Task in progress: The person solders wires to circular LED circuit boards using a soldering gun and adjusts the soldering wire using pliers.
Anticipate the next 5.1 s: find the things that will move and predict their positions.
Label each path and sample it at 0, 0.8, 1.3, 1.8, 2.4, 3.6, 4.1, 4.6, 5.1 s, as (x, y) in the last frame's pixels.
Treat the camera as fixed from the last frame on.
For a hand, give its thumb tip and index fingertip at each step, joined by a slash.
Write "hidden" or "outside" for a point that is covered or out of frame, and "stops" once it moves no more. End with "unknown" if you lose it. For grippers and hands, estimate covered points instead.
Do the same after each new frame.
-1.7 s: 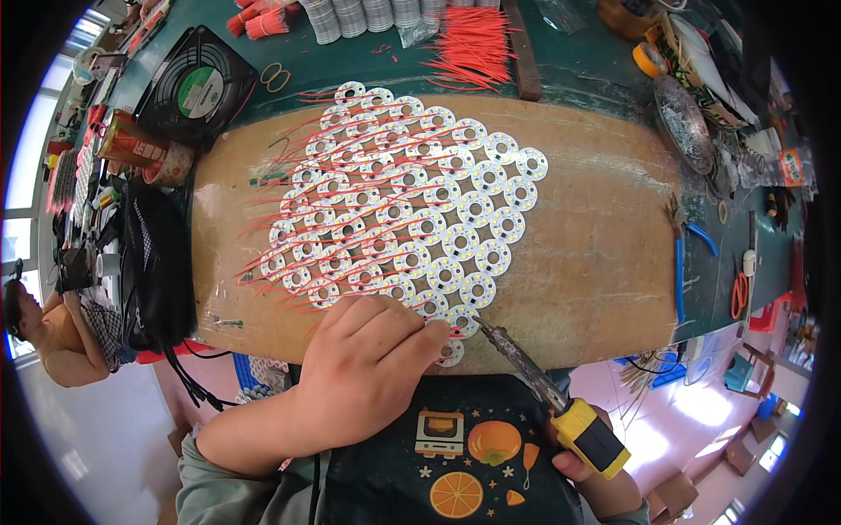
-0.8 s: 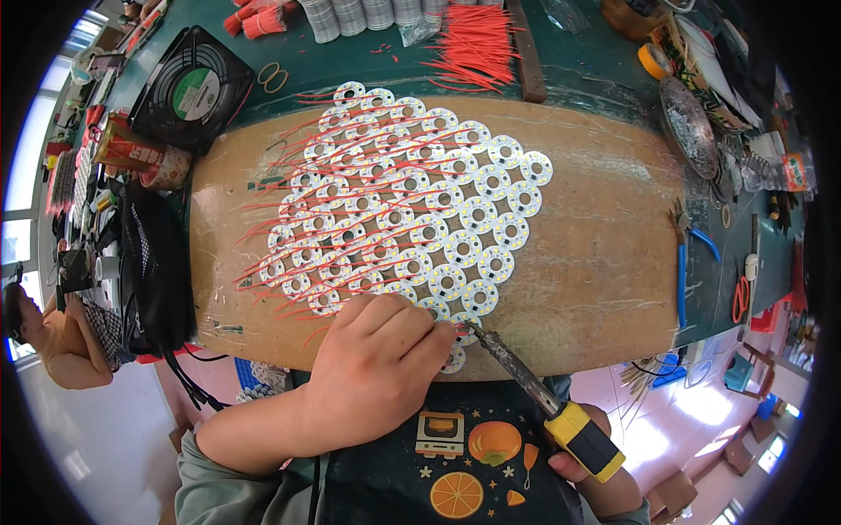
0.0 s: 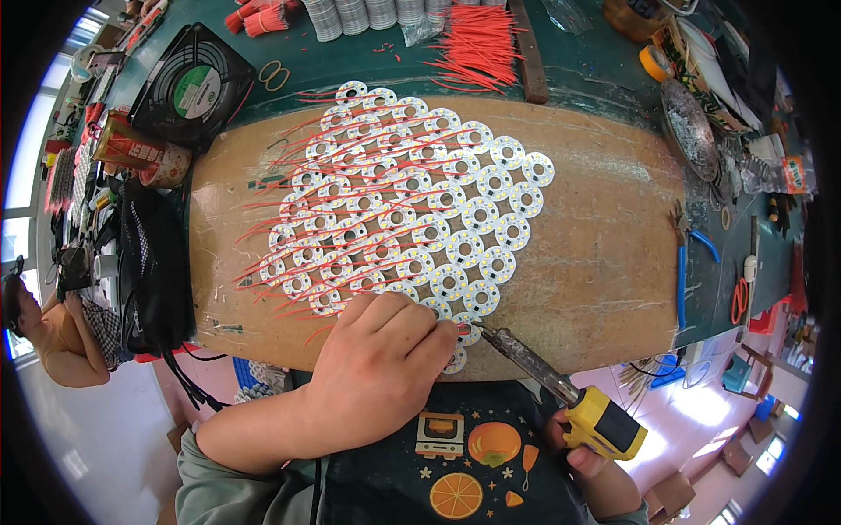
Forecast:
yellow soldering gun: (590, 413) (592, 401) (591, 404) (590, 404) (582, 413) (683, 356) (574, 440) stops
short red wire: (463, 325) (461, 325) (460, 325) (461, 324) (458, 324) (455, 339) (463, 345) stops
right hand: (566, 459)/(558, 438) (579, 450)/(558, 427) (573, 453)/(555, 414) (568, 452)/(553, 411) (557, 453)/(556, 440) (638, 407)/(646, 333) (540, 483)/(543, 445) (547, 477)/(549, 442) (545, 475)/(549, 444)

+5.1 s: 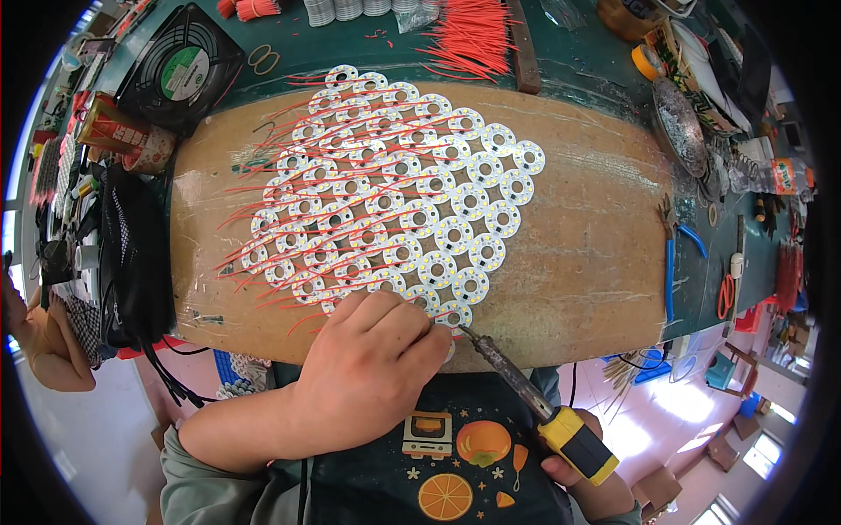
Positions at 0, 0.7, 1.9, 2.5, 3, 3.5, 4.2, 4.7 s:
yellow soldering gun: (564, 429) (570, 430) (570, 417) (570, 416) (571, 416) (577, 414) (595, 407) (595, 405)
short red wire: (453, 333) (453, 331) (468, 300) (468, 300) (468, 300) (469, 301) (471, 299) hidden
left hand: (416, 354)/(443, 336) (419, 355)/(440, 338) (423, 329)/(460, 306) (427, 327)/(459, 307) unknown
right hand: (536, 468)/(538, 437) (542, 474)/(545, 434) (541, 456)/(549, 427) (545, 455)/(549, 431) (543, 455)/(550, 430) (546, 456)/(557, 429) (567, 449)/(563, 425) (563, 446)/(564, 431)

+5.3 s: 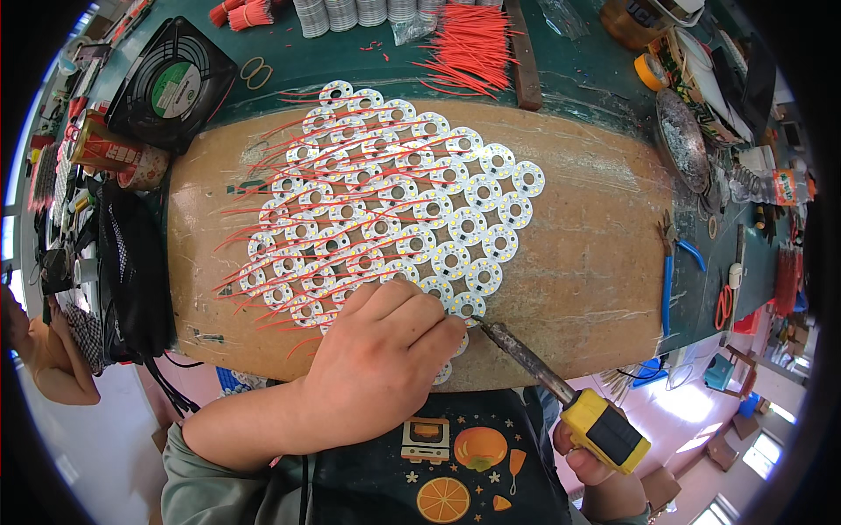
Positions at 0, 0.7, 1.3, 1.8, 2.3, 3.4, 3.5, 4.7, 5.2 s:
yellow soldering gun: (590, 415) (665, 339) (651, 367) (620, 371) (712, 300) (723, 238) (723, 241) (494, 358) (477, 382)
blue-handled pliers: (671, 252) (671, 252) (671, 252) (671, 252) (671, 252) (671, 252) (671, 252) (671, 252) (695, 297)
short red wire: hidden (448, 323) (536, 454) (532, 441) (528, 428) (426, 347) (428, 349) hidden hidden
right hand: (559, 459)/(560, 443) (642, 420)/(624, 325) (577, 444)/(620, 330) (566, 482)/(572, 315) (699, 347)/(683, 281) (704, 254)/(694, 260) (701, 258)/(692, 262) (648, 299)/(691, 246) (672, 321)/(695, 272)

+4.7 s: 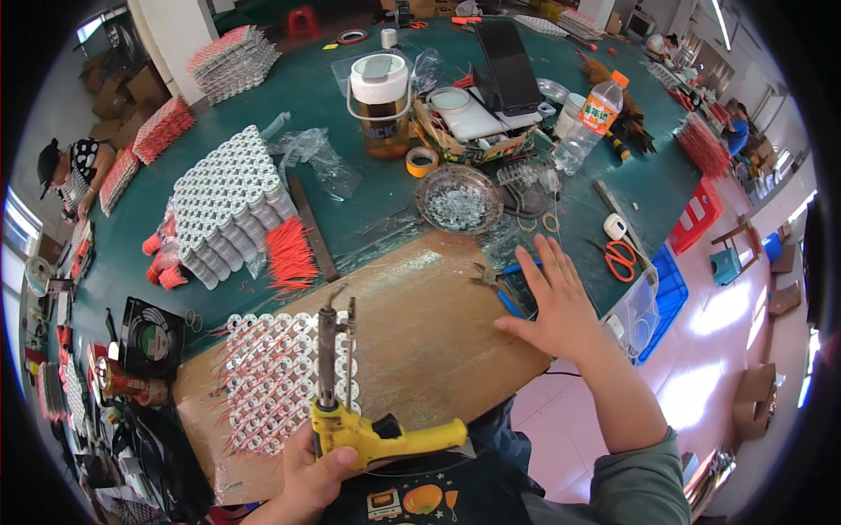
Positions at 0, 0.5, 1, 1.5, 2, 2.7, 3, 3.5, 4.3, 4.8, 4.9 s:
yellow soldering gun: (361, 433) (373, 451) (376, 450) (377, 451) (376, 452) (388, 459) (377, 454) (377, 440) (367, 364) (463, 348) (567, 294)
blue-handled pliers: (502, 285) (506, 314) (480, 358) (497, 335) (496, 318) (520, 228) (526, 235) (511, 283) (503, 276) stops
left hand: (346, 451)/(347, 417) (365, 469)/(370, 438) (379, 468)/(376, 441) (378, 473)/(374, 446) (374, 473)/(372, 445) (388, 475)/(385, 451) (374, 474)/(371, 448) (371, 451)/(376, 425) (358, 368)/(367, 345) (429, 421)/(436, 381) (394, 418)/(409, 386)
right hand: (502, 331)/(515, 266) (500, 343)/(500, 296) (496, 385)/(476, 329) (509, 367)/(494, 320) (508, 356)/(496, 308) (516, 259)/(520, 225) (540, 256)/(538, 214) (515, 304)/(525, 262) (456, 432)/(450, 395) (488, 385)/(485, 326) (542, 356)/(531, 300)

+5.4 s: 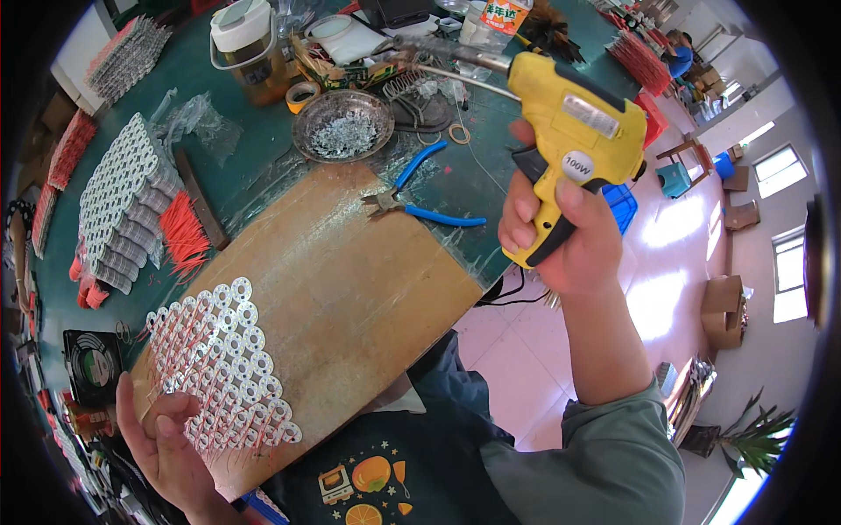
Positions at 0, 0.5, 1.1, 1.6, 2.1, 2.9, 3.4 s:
yellow soldering gun: (568, 134) (458, 162) (451, 165) (458, 163) (457, 163) (460, 161) (465, 155)
left hand: (157, 420)/(136, 379) (194, 428)/(187, 421) (205, 424)/(199, 416) (207, 425)/(200, 419) stops
right hand: (574, 177)/(511, 128) (443, 205)/(442, 194) (438, 204)/(439, 184) (442, 200)/(449, 193) (440, 201)/(448, 194) (446, 199)/(447, 195) (450, 194)/(452, 187)

